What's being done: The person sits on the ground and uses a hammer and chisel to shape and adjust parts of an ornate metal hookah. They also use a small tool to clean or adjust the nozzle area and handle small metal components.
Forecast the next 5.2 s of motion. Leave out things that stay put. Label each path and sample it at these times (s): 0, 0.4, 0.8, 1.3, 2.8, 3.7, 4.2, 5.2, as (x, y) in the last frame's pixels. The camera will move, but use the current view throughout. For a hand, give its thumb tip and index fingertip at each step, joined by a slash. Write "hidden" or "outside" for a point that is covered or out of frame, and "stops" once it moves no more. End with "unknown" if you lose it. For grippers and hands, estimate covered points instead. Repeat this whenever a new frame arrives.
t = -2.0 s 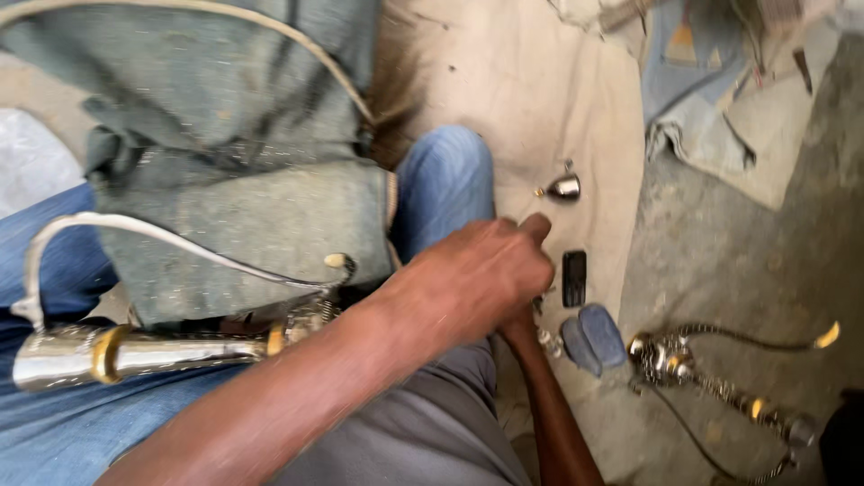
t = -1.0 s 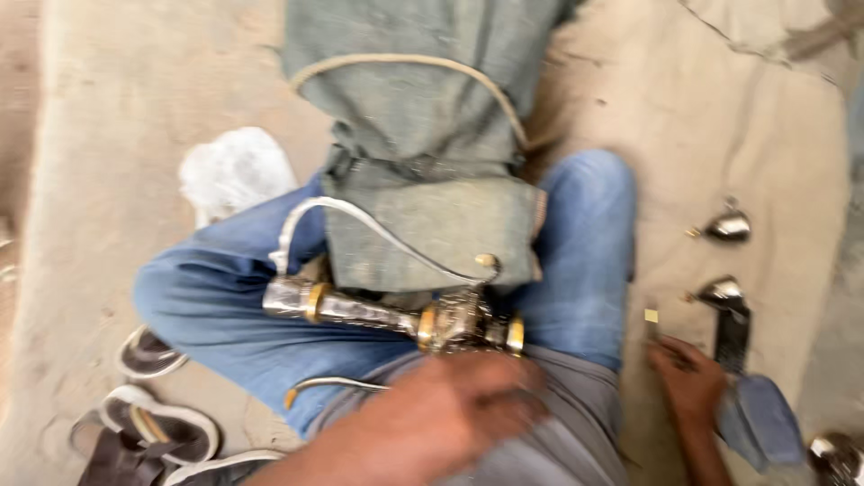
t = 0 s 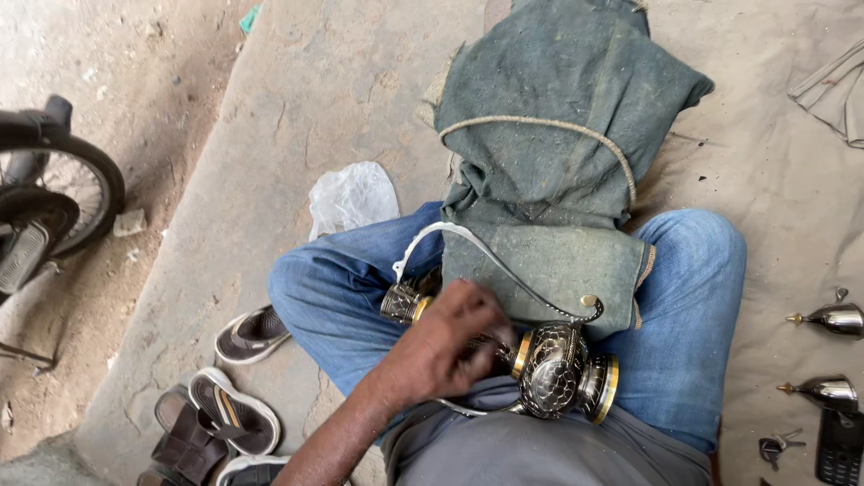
ornate black and gold metal hookah vessel: (529, 362) (539, 356) (553, 366) (556, 367) (603, 360) (613, 369) (630, 387) (572, 395)
wooden mallet stick: hidden hidden hidden outside (813, 470) (791, 411) outside (805, 434)
small metal chisel: (497, 350) (512, 369) (528, 384) (530, 387) (582, 374) (576, 316) (500, 209) (480, 245)
left hand: (483, 347)/(507, 334) (513, 351)/(526, 330) (520, 355)/(542, 327) (519, 361)/(545, 331) (565, 359)/(591, 338) (534, 327)/(576, 308) (493, 235)/(498, 225) (478, 268)/(479, 259)
right hand: (668, 364)/(658, 355) (673, 311)/(657, 302) outside outside/(769, 479) (829, 480)/(786, 446) (726, 469)/(732, 452) (815, 455)/(821, 427) (777, 460)/(776, 412)

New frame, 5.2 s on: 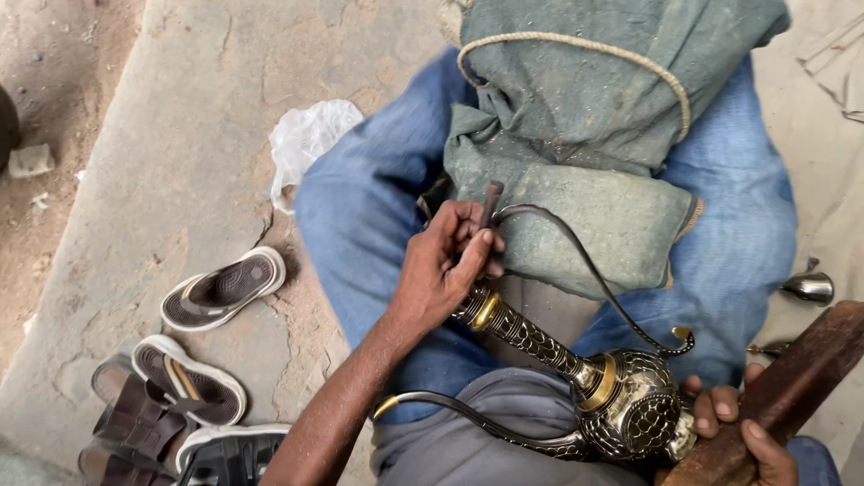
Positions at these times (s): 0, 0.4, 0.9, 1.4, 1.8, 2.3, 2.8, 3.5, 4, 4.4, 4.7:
ornate black and gold metal hookah vessel: (587, 377) (592, 369) (588, 356) stops
wooden mallet stick: (776, 398) (806, 361) (832, 382) (792, 183) (676, 163) (674, 150) (676, 143) (723, 95) (666, 133) (676, 107) (614, 167)
small metal chisel: (489, 211) (502, 166) (544, 143) (558, 154) (544, 159) (538, 156) (533, 161) (521, 161) (513, 168) (502, 170) (497, 179)
left hand: (486, 237)/(486, 226) (499, 198)/(501, 181) (532, 184)/(541, 146) (537, 185)/(559, 141) (524, 187)/(542, 141) (523, 189)/(541, 137) (519, 194)/(538, 139) (510, 195)/(527, 138) (506, 202)/(514, 151) (501, 205)/(502, 153) (495, 209)/(501, 160)
right hand: (750, 422)/(749, 377) (758, 411)/(774, 355) (787, 346)/(799, 339) (719, 257)/(749, 233) (712, 211)/(718, 173) (709, 201)/(705, 156) (723, 204)/(706, 156) (690, 195)/(689, 145) (701, 217)/(687, 172) (677, 200)/(670, 153) (661, 195)/(660, 151)

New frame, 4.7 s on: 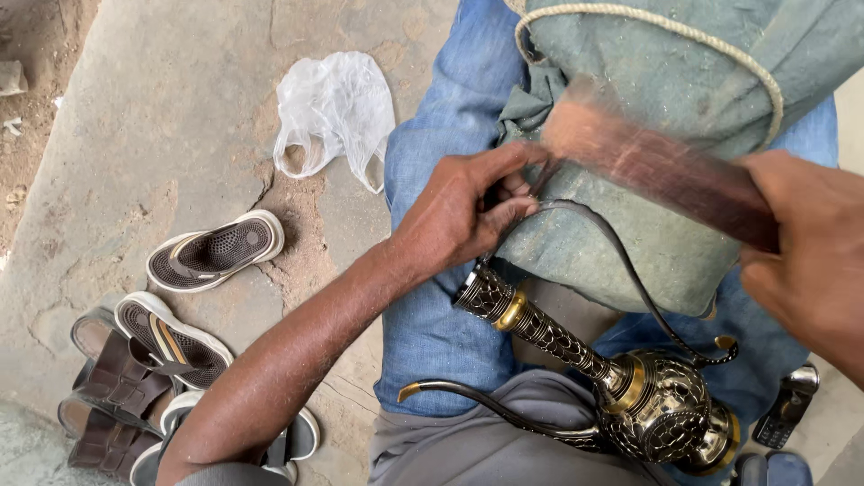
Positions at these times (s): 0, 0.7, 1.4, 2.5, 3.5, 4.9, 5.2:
wooden mallet stick: (675, 175) (824, 135) outside outside outside outside (808, 474)
small metal chisel: (543, 175) (538, 173) (674, 269) (734, 371) (728, 359) (725, 344) (734, 328)
left hand: (535, 208)/(552, 154) (523, 215)/(542, 150) (639, 284)/(691, 261) (718, 351)/(767, 382) (695, 333)/(755, 358) (688, 325)/(762, 346) (699, 339)/(792, 327)
right hand: (726, 215)/(735, 165) (732, 235)/(735, 179) (780, 363)/(822, 338) outside (715, 483)/(753, 480) outside outside/(750, 474)

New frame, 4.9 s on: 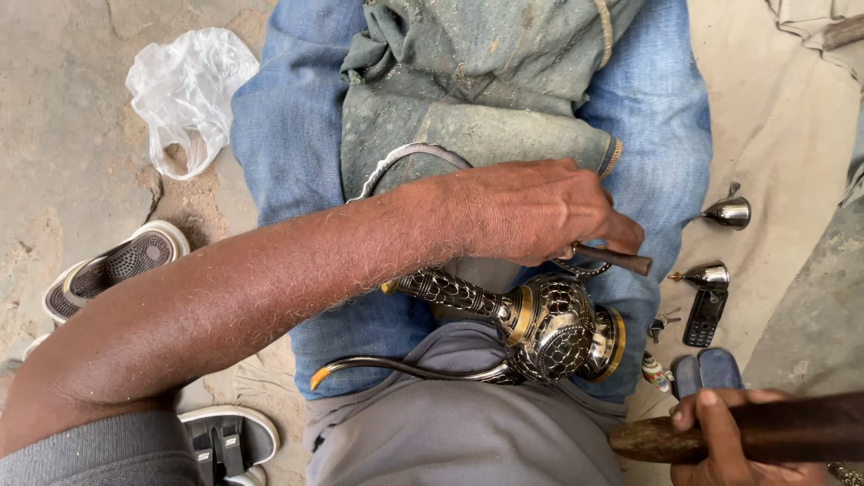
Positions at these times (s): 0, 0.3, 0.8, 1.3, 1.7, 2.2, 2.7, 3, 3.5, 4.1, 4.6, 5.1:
wooden mallet stick: (756, 432) (719, 364) (689, 352) (725, 363) (707, 358) (735, 356) (652, 352) (662, 341) (746, 339) (663, 307) (726, 308) (655, 298)
small metal chisel: (610, 257) (614, 240) (617, 249) (615, 247) (611, 242) (602, 239) (579, 249) (583, 238) (590, 220) (596, 233) (590, 227) (588, 220)
left hand: (576, 246)/(641, 251) (587, 257)/(662, 226) (572, 249)/(648, 233) (574, 252)/(649, 231) (570, 246)/(648, 229) (564, 240)/(644, 224) (517, 237)/(599, 239) (552, 235)/(624, 222) (552, 232)/(609, 209) (555, 232)/(625, 221) (548, 235)/(619, 224) (541, 223)/(615, 206)
right hand: (696, 424)/(692, 398) (647, 398)/(672, 376) (648, 394)/(677, 364) (653, 389)/(681, 374) (647, 386)/(673, 376) (653, 378)/(687, 366) (612, 399)/(638, 393) (635, 383)/(666, 372) (687, 413)/(702, 369) (651, 379)/(674, 340) (657, 370)/(682, 327) (639, 357)/(656, 312)

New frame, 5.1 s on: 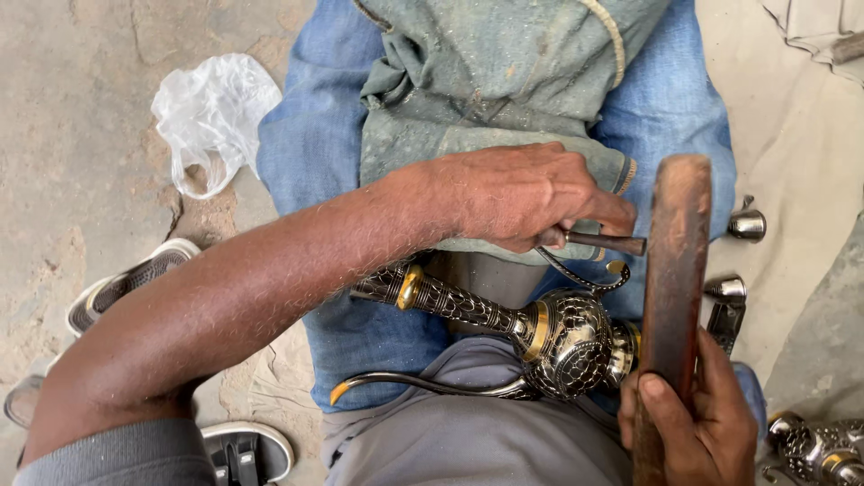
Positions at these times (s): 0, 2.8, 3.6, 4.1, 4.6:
wooden mallet stick: (671, 317) (741, 251) (770, 374) (771, 410) (776, 408)
small metal chisel: (603, 242) (408, 171) (627, 243) (628, 245) (595, 205)
left hand: (556, 244)/(630, 228) (427, 198)/(412, 172) (585, 260)/(652, 236) (590, 259)/(652, 241) (557, 224)/(620, 191)
right hand: (656, 378)/(673, 331) (642, 291)/(676, 268) (669, 423)/(706, 395) (664, 415)/(699, 399) (734, 395)/(753, 357)

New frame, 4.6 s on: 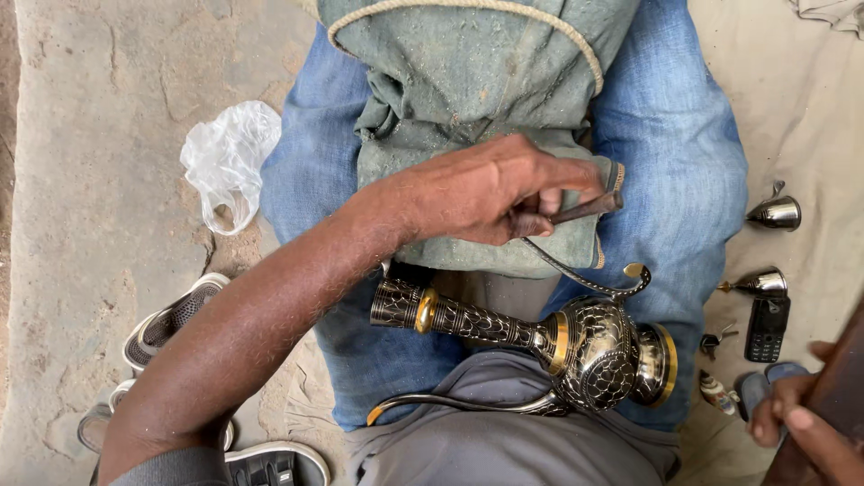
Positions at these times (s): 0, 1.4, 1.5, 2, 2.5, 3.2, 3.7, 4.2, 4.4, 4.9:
wooden mallet stick: (830, 412) (796, 272) (759, 271) (814, 259) (752, 244) (711, 236) (810, 190) (723, 197) (717, 193) (759, 166)
small metal chisel: (583, 211) (588, 221) (585, 218) (580, 214) (573, 206) (565, 196) (553, 183) (546, 173) (540, 178) (532, 164)
left hand: (548, 232)/(606, 195) (541, 228)/(609, 199) (544, 228)/(612, 196) (540, 222)/(610, 195) (537, 214)/(599, 189) (527, 210)/(589, 178) (515, 206)/(570, 165) (513, 202)/(567, 156) (506, 201)/(564, 156) (500, 195)/(547, 148)
right hand: (780, 399)/(799, 357) (729, 318)/(759, 292) (732, 318)/(764, 290) (734, 313)/(761, 287) (735, 296)/(771, 273) (726, 289)/(763, 256) (727, 278)/(753, 235) (731, 257)/(764, 220) (728, 253)/(754, 215) (728, 244)/(755, 208)

